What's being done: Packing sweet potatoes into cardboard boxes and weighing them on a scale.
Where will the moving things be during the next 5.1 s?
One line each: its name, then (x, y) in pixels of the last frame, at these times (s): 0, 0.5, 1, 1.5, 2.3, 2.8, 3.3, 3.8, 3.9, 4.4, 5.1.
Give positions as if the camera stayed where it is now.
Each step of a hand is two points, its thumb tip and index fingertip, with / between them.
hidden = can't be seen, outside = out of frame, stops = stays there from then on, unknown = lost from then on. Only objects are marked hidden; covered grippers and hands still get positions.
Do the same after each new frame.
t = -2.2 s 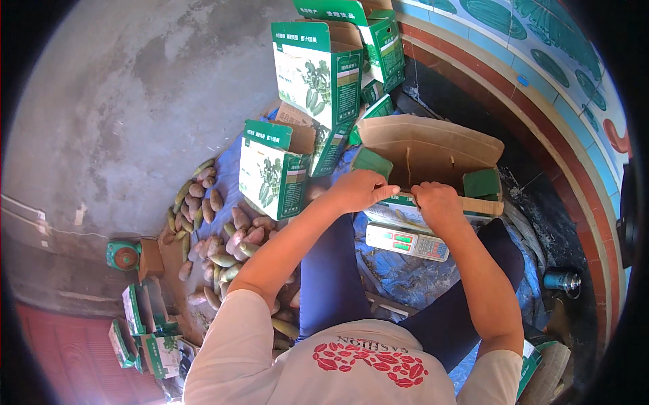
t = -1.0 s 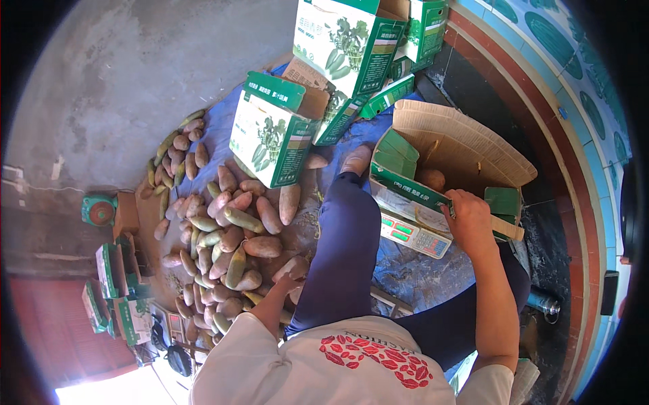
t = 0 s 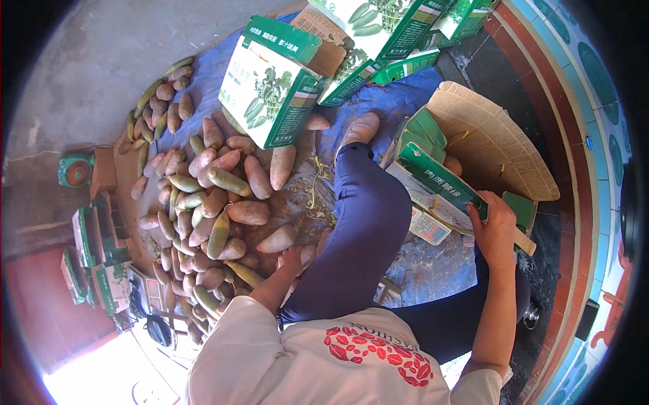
open green cardboard box: (469, 174) (467, 172) (466, 172) (467, 169) (479, 172) (480, 173) (477, 164) (478, 169) stops
tapered brown sweet potato: (277, 239) (277, 239) (277, 239) (270, 243) (284, 177) (425, 117) (467, 154) hidden hidden hidden hidden
left hand: (301, 267)/(299, 248) (297, 278)/(287, 255) (310, 256)/(299, 243) (290, 242)/(287, 230) (284, 187)/(265, 160) (401, 125)/(377, 61) (443, 151)/(463, 122) (328, 113)/(330, 101) (298, 133)/(296, 128) (275, 206)/(270, 197) (302, 235)/(299, 225)
right hand: (474, 208)/(480, 197) (475, 207)/(481, 196) (476, 208)/(482, 197) (475, 207)/(481, 196) (461, 204)/(470, 199) (458, 201)/(457, 194) (448, 194)/(445, 186) (452, 193)/(449, 186) (454, 193)/(451, 186) (454, 197)/(463, 194) (456, 200)/(468, 198)

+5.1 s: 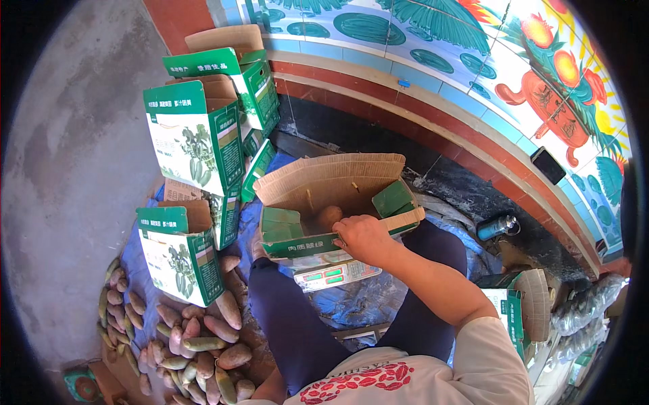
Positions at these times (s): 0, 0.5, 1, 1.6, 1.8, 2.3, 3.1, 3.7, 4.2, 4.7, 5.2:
long brown sweet potato: hidden hidden (259, 357) (204, 259) (258, 221) (333, 204) hidden hidden hidden hidden hidden
left hand: (289, 346)/(282, 341) (289, 351)/(281, 346) (267, 353)/(256, 346) (191, 279)/(170, 269) (229, 240)/(211, 222) (315, 204)/(304, 190) (235, 327)/(232, 327) (291, 369)/(289, 369) (305, 368)/(304, 368) (310, 360)/(310, 360) (313, 355)/(313, 356)
right hand: (340, 244)/(345, 234) (340, 243)/(344, 234) (336, 242)/(340, 234) (336, 239)/(334, 236) (335, 242)/(333, 238) (335, 244)/(332, 241) (340, 242)/(337, 239) (345, 245)/(348, 236) stops

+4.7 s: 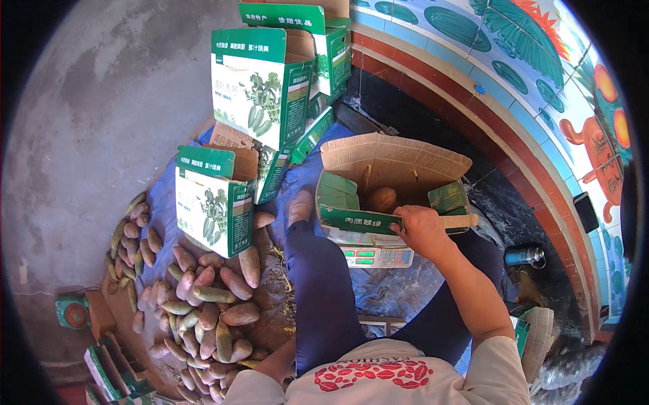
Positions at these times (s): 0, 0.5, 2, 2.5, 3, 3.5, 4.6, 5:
plump brown sweet potato: hidden hidden (293, 315) (284, 307) (250, 239) (360, 181) hidden hidden
left hand: (314, 335)/(313, 336) (318, 331)/(318, 332) (293, 310)/(276, 315) (296, 314)/(275, 305) (254, 255)/(228, 250) (360, 201)/(335, 168) (259, 254)/(255, 248) (242, 316)/(237, 315)
right hand: (395, 228)/(400, 219) (397, 229)/(402, 221) (406, 220)/(407, 210) (406, 221)/(406, 211) (401, 227)/(401, 218) (396, 232)/(397, 225) (402, 225)/(400, 219) (408, 222)/(403, 217)

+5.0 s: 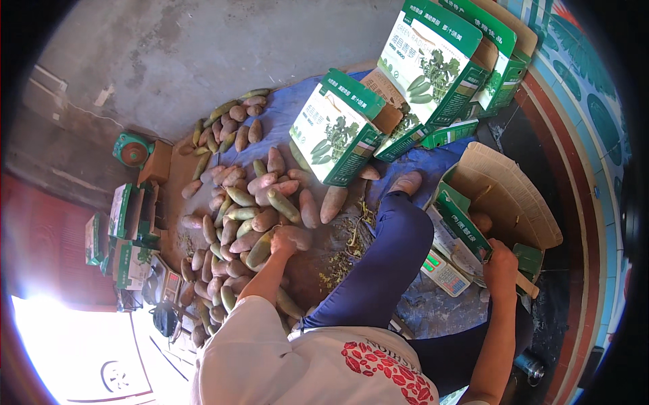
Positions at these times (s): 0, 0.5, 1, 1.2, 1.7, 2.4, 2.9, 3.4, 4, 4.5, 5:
long green radish: (261, 249) (261, 249) (269, 247) (270, 247) (289, 256) (359, 179) (475, 202) (494, 225) (496, 234) (502, 231) (497, 193)
left hand: (296, 238)/(291, 234) (277, 258)/(260, 240) (268, 268)/(254, 256) (276, 267)/(258, 259) (294, 253)/(293, 261) (336, 186)/(342, 191) (451, 180)/(439, 180) (489, 216)/(475, 195) (489, 228)/(480, 212) (498, 223)/(485, 207) (466, 163)/(464, 164)
right hand: (491, 254)/(491, 247) (490, 254)/(495, 245) (492, 253)/(496, 246) (491, 252)/(496, 245) (487, 253)/(492, 245) (477, 254)/(478, 251) (479, 261)/(476, 254) (475, 257)/(478, 252) (479, 255)/(478, 255) (481, 255)/(480, 252) (482, 255)/(480, 249)

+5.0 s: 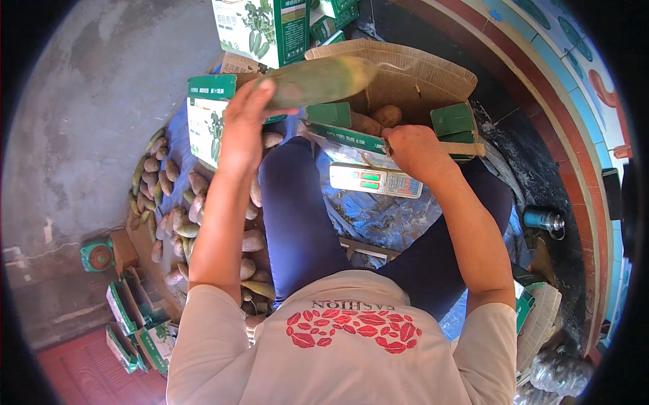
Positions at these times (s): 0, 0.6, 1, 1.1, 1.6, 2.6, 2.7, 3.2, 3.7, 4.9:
open green cardboard box: (391, 109) (391, 107) (388, 109) (388, 109) (388, 112) (382, 111) (382, 111) (382, 111) (381, 111) (374, 114)
long green radish: (314, 82) (227, 175) (257, 235) (263, 243) hidden hidden hidden hidden hidden hidden
left hand: (274, 82)/(289, 82) (212, 181)/(216, 182) (254, 229)/(248, 233) (262, 237)/(253, 241) (284, 249)/(267, 250) (289, 245)/(276, 246) (289, 246)/(276, 246) (296, 251)/(276, 245) stops
right hand: (396, 146)/(392, 142) (396, 150)/(394, 141) (393, 149)/(393, 140) (390, 149)/(394, 140) (393, 147)/(400, 138) (399, 146)/(401, 135) (398, 146)/(400, 134) (398, 148)/(398, 136) (397, 150)/(399, 138) (383, 156)/(391, 133)

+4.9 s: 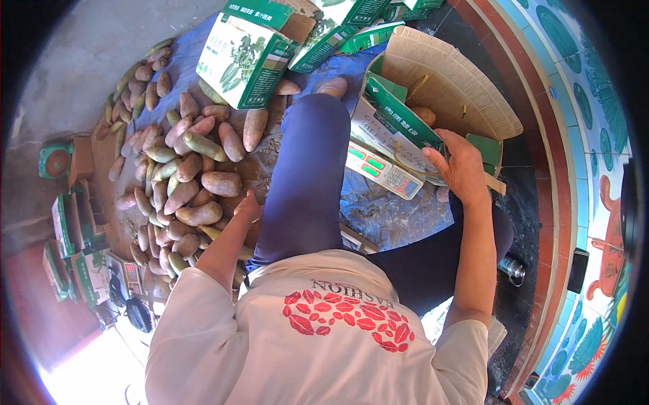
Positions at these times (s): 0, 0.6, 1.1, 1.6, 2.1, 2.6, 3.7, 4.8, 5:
open green cardboard box: (434, 111) (442, 117) (446, 115) (450, 116) (442, 110) (441, 109) (421, 112) (459, 297) (436, 305)
long green radish: hidden hidden (225, 88) (417, 99) (429, 127) stops
left hand: (271, 205)/(251, 193) (260, 208)/(243, 197) (222, 105)/(209, 99) (426, 100)/(425, 75) (409, 83)/(406, 65) (403, 103)/(394, 85) (365, 106)/(366, 102) (451, 259)/(455, 257) (456, 262)/(461, 257)
right hand: (426, 151)/(438, 135) (432, 148)/(441, 138) (459, 135)/(465, 139) (496, 138)/(495, 143) (493, 138)/(492, 143) (496, 130)/(498, 135) (462, 102)/(464, 102) (476, 315)/(473, 319) (454, 326)/(451, 330)

